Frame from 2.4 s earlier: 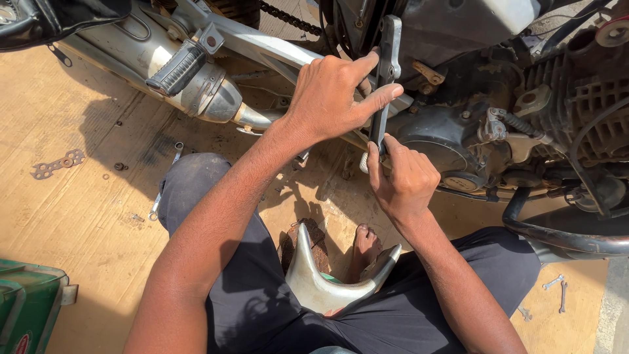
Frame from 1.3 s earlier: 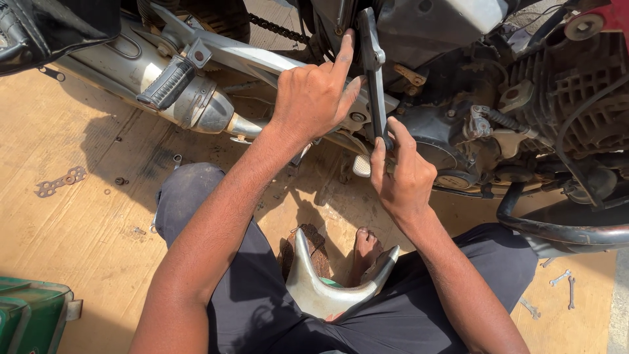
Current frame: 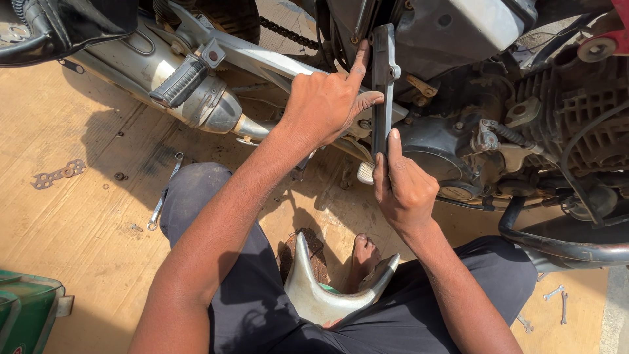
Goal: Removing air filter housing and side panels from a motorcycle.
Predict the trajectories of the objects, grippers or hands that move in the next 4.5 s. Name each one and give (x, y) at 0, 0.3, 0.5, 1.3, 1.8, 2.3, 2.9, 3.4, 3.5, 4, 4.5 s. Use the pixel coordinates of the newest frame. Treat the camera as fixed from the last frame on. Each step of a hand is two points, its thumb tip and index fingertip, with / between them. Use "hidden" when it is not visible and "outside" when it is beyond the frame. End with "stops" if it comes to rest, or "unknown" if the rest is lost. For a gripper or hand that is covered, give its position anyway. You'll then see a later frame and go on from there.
narrow grey air filter cover: (384, 93) (383, 90) (379, 80) (381, 82) (385, 84) (368, 94) (384, 135) (378, 134) stops
left hand: (380, 100)/(361, 45) (381, 97)/(361, 42) (376, 92)/(360, 42) (365, 102)/(361, 39) (329, 102)/(361, 47) (341, 113)/(350, 49) (347, 98)/(348, 42) (355, 72)/(353, 16) (351, 76)/(362, 18) (341, 68)/(374, 13) (351, 62)/(372, 2)
right hand: (381, 155)/(395, 129) (383, 152)/(394, 125) (378, 142)/(389, 113) (379, 133)/(392, 114) (386, 139)/(400, 123) (368, 154)/(383, 124) (388, 174)/(397, 150) (384, 173)/(390, 149) stops

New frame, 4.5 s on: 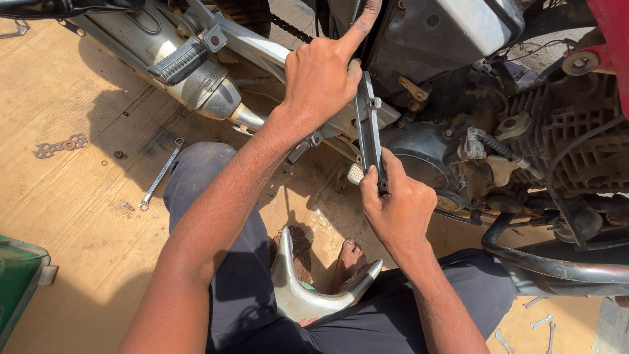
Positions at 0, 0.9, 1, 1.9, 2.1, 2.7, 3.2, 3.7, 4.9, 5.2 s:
narrow grey air filter cover: (369, 131) (375, 135) (378, 133) (373, 133) (374, 131) (374, 129) (370, 134) (361, 141) (394, 138) (367, 155)
grey air filter grid frame: hidden (355, 9) (345, 14) (318, 44) (313, 64) (329, 67) (345, 62) (349, 40) (341, 44) (361, 38)
left hand: (353, 59)/(375, 2) (358, 11)/(348, 22) (342, 19)/(330, 31) (290, 56)/(264, 72) (285, 63)/(273, 79) (319, 42)/(314, 75) (353, 38)/(339, 65) (343, 62)/(362, 11) (323, 4)/outside outside
right hand: (374, 168)/(380, 148) (379, 170)/(387, 149) (382, 169)/(389, 149) (381, 167)/(387, 149) (381, 166)/(388, 147) (379, 165)/(387, 144) (372, 169)/(381, 147) (372, 179)/(378, 155) (403, 177)/(414, 153) (383, 188)/(387, 168)

